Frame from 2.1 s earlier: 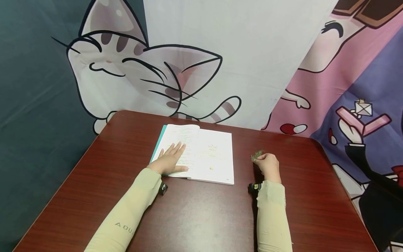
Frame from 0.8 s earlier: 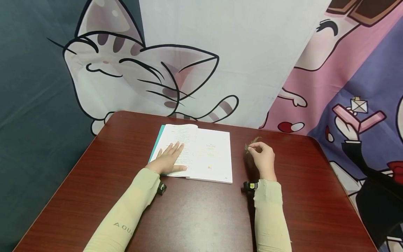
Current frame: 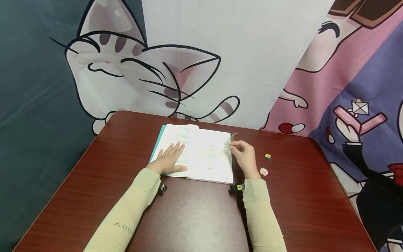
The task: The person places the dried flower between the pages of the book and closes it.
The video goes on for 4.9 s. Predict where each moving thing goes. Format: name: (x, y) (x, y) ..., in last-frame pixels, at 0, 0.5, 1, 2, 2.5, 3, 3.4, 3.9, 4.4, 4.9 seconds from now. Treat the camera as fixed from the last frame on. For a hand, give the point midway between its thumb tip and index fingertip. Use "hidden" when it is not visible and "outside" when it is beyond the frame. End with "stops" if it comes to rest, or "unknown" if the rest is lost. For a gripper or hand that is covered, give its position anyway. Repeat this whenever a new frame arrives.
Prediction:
green pressed fern leaf: (229, 142) (215, 142) (209, 143) stops
right hand: (230, 146) (217, 146) (213, 147) (217, 147) (228, 147) (230, 151) (230, 150) (231, 150) (232, 150) (230, 144)

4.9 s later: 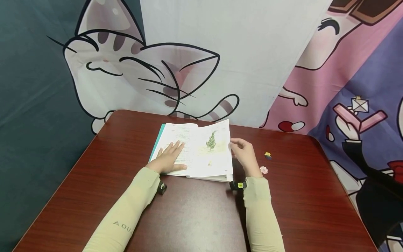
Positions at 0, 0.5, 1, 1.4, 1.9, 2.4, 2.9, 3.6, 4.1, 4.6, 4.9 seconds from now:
right hand: (229, 142) (214, 141) (202, 144) (198, 142) (195, 144) (191, 147) (190, 147) (191, 147) (194, 149) (219, 149) (236, 150)

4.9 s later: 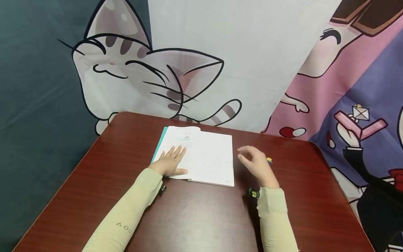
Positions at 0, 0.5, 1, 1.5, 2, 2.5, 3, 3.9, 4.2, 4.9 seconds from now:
pink dried flower: (265, 174) (265, 174) (264, 175) (264, 174) (263, 174) (263, 170) (254, 165) (239, 156) (232, 154) (215, 148)
right hand: (238, 154) (260, 162) (266, 174) (266, 177) (264, 176) (264, 174) (256, 167) (239, 157) (233, 153) (217, 147)

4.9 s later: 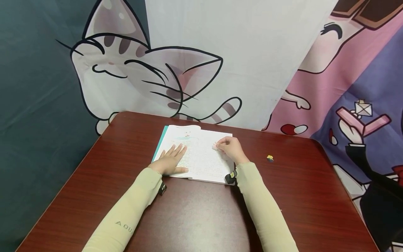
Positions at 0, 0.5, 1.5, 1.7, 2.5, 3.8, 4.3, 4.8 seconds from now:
right hand: (217, 145) (213, 144) (220, 141) (225, 142) (232, 148) (229, 141) (217, 137) (202, 141)

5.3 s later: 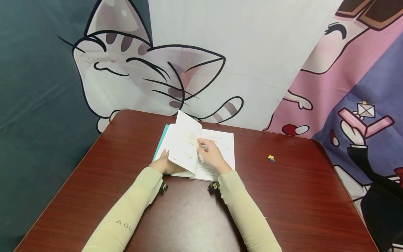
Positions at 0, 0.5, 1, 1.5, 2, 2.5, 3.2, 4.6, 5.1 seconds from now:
left hand: (189, 161) (183, 163) (161, 137) (186, 149) (188, 156) (188, 157) unknown
right hand: (197, 144) (194, 147) (193, 148) (193, 148) (193, 148) (197, 150) (233, 144) (272, 159) (272, 162)

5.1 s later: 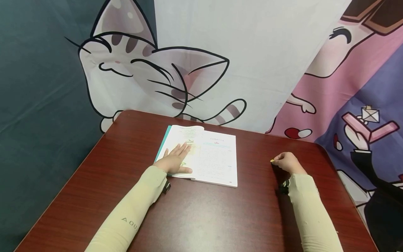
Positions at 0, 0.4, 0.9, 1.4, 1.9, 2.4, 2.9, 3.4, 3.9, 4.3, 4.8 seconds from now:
yellow and blue dried flower: (273, 162) (272, 162) (272, 162) (264, 160) (254, 157) (241, 155) (227, 152) (216, 149) (211, 148) stops
right hand: (274, 165) (274, 165) (272, 164) (266, 161) (256, 158) (242, 156) (228, 152) (217, 149) (211, 148) stops

